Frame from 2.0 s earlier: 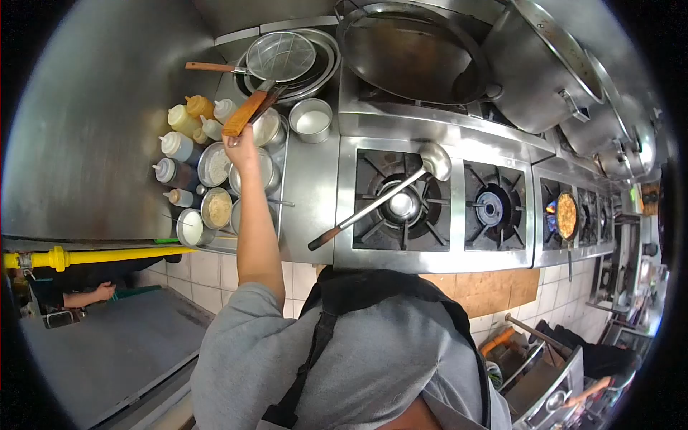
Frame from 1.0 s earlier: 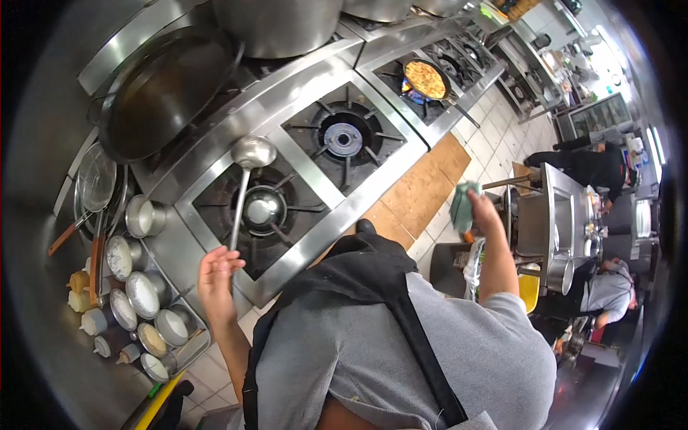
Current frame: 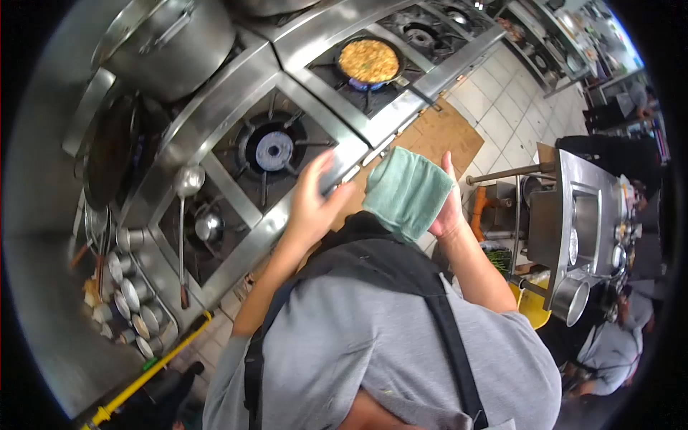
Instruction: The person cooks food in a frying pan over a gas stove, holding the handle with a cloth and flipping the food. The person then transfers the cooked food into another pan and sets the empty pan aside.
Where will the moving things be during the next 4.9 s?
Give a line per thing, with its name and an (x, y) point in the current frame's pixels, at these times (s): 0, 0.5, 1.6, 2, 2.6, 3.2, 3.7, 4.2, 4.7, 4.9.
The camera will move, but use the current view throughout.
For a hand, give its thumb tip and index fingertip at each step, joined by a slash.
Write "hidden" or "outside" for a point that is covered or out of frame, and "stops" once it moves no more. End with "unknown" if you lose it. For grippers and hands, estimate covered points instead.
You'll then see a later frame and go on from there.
green cloth: (406, 192) (420, 205) (413, 116) (412, 111) (414, 114) (416, 115) (416, 109) (429, 112) (422, 112) (416, 109)
left hand: (349, 181)/(333, 151) (397, 172)/(393, 163) (380, 282)/(377, 284) (372, 275)/(370, 279) (379, 279)/(375, 284) (376, 281)/(374, 283) (373, 276)/(372, 281) (377, 272)/(375, 276) stops
right hand: (452, 151)/(402, 153) (449, 168)/(414, 177) (405, 95)/(403, 101) (404, 90)/(399, 96) (406, 102)/(401, 102) (408, 101)/(407, 106) (408, 99)/(404, 101) (412, 99)/(410, 101) (413, 98)/(410, 101) (405, 95)/(403, 99)

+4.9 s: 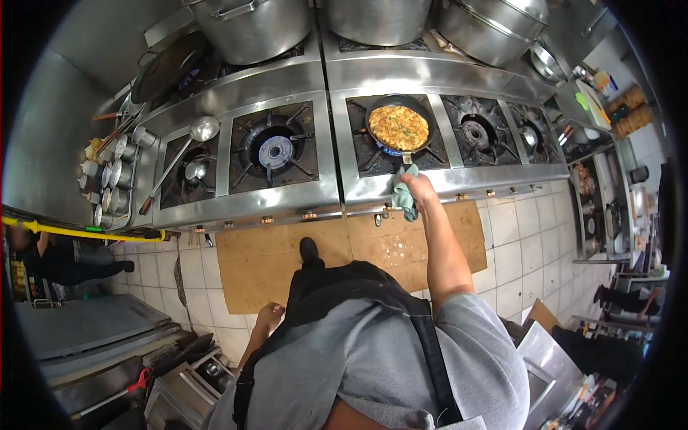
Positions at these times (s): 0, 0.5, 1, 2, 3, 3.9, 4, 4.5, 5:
green cloth: (403, 193) (412, 206) (404, 197) (426, 215) (483, 292) (478, 303) (482, 299) (449, 243) (410, 196)
black frying pan: (400, 125) (397, 132) (391, 129) (419, 134) (516, 234) (513, 241) (516, 236) (454, 167) (400, 126)
round golden omelette: (399, 127) (395, 131) (392, 125) (414, 130) (508, 222) (513, 238) (514, 236) (455, 167) (398, 126)
left hand: (283, 306)/(281, 308) (284, 305)/(281, 308) (281, 308)/(277, 309) (282, 309)/(280, 311) (314, 270)/(310, 272) (313, 270)/(310, 269) (307, 272)/(303, 271) (302, 275)/(298, 276) (281, 308)/(277, 308)
right hand: (401, 175)/(398, 177) (405, 182)/(403, 184) (402, 181)/(400, 181) (425, 194)/(422, 194) (491, 274)/(490, 274) (487, 288)/(485, 286) (489, 285)/(488, 282) (450, 225)/(448, 224) (405, 175)/(403, 177)

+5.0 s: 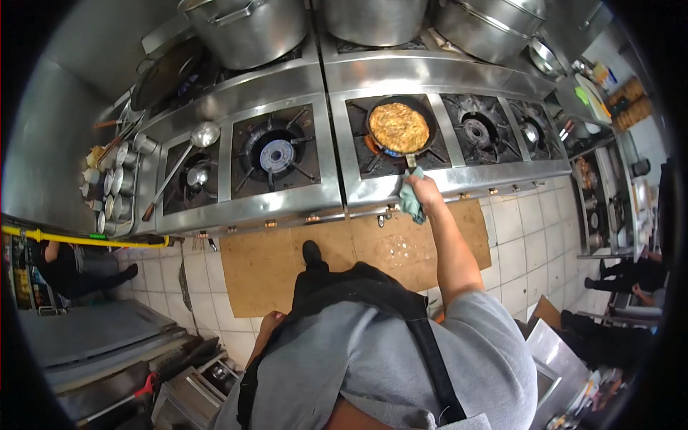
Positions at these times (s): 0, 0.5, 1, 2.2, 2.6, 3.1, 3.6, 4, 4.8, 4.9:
green cloth: (412, 197) (410, 199) (426, 197) (408, 198) (409, 204) (410, 193) (424, 198) (414, 193) (420, 202) (430, 207)
black frying pan: (400, 127) (393, 127) (398, 128) (388, 129) (386, 130) (395, 124) (401, 128) (397, 124) (395, 132) (398, 139)
round golden omelette: (399, 127) (392, 122) (395, 127) (388, 124) (383, 127) (395, 125) (396, 129) (397, 125) (394, 130) (395, 138)
left hand: (286, 311)/(282, 311) (284, 297)/(282, 299) (285, 302)/(282, 303) (278, 278)/(278, 255) outside (306, 293)/(303, 287) (288, 303)/(283, 301) (292, 299)/(289, 297) stops
right hand: (407, 176)/(405, 178) (408, 180)/(406, 181) (416, 179)/(418, 180) (406, 177)/(408, 178) (403, 179)/(407, 180) (405, 171)/(411, 175) (417, 178)/(423, 179) (413, 173)/(419, 174) (414, 180)/(420, 182) (427, 189)/(433, 188)

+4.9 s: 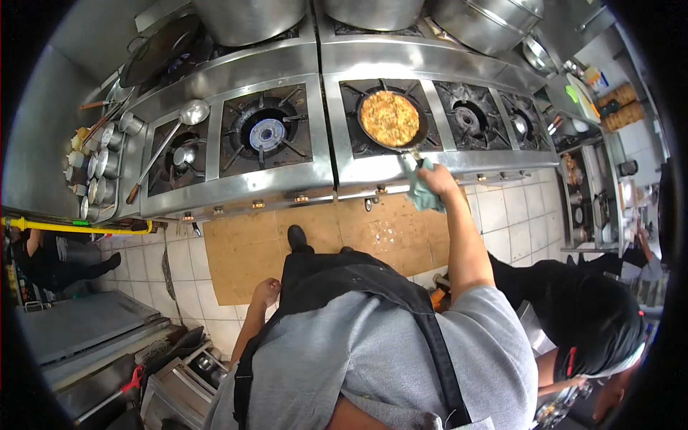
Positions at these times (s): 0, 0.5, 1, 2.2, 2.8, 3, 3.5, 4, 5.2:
green cloth: (423, 188) (418, 182) (418, 182) (412, 177) (421, 188) (408, 178) (421, 185) (403, 173) (402, 181)
round golden omelette: (389, 118) (401, 115) (396, 109) (396, 113) (390, 113) (395, 112) (398, 116) (401, 108) (389, 111)
right hand: (420, 169)/(425, 170) (416, 161)/(421, 162) (418, 166)/(422, 166) (409, 157)/(415, 158) (415, 166)/(418, 165) (410, 160)/(416, 162) (419, 168)/(424, 168) (402, 154)/(397, 158) (402, 159)/(395, 162)

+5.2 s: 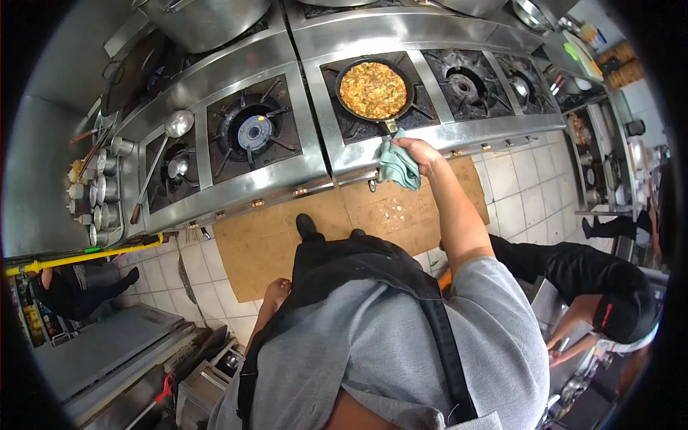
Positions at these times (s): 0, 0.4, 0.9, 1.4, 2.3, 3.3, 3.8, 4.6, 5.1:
green cloth: (398, 163) (409, 168) (395, 158) (399, 159) (453, 214) (508, 250) (481, 251) (404, 175) (400, 159)
black frying pan: (374, 91) (384, 96) (375, 88) (381, 87) (453, 130) (544, 157) (506, 178) (392, 102) (375, 88)
round golden omelette: (373, 90) (382, 97) (375, 88) (379, 89) (449, 130) (540, 153) (506, 179) (392, 102) (373, 83)
right hand: (394, 139)/(387, 144) (400, 139)/(395, 144) (393, 130)/(388, 140) (394, 132)/(389, 141) (458, 185)/(451, 188) (523, 226)/(516, 224) (493, 228)/(486, 228) (404, 147)/(399, 154) (395, 128)/(390, 137)

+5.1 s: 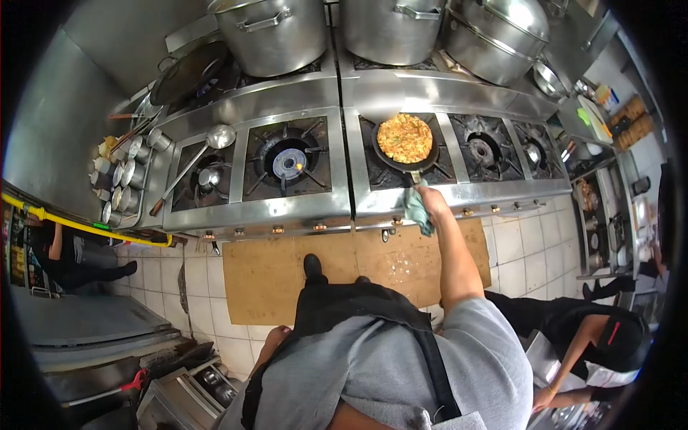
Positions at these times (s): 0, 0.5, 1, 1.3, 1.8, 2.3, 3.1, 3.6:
green cloth: (418, 210) (417, 204) (419, 203) (410, 204) (431, 227) (423, 213) stops
left hand: (289, 326)/(288, 327) (291, 314)/(290, 315) (291, 315)/(290, 315) (293, 313)/(292, 313) stops
right hand: (417, 182)/(412, 189) (418, 181)/(413, 188) (418, 177)/(413, 184) (415, 178)/(410, 185) (426, 195)/(421, 198) (425, 189)/(420, 194) stops

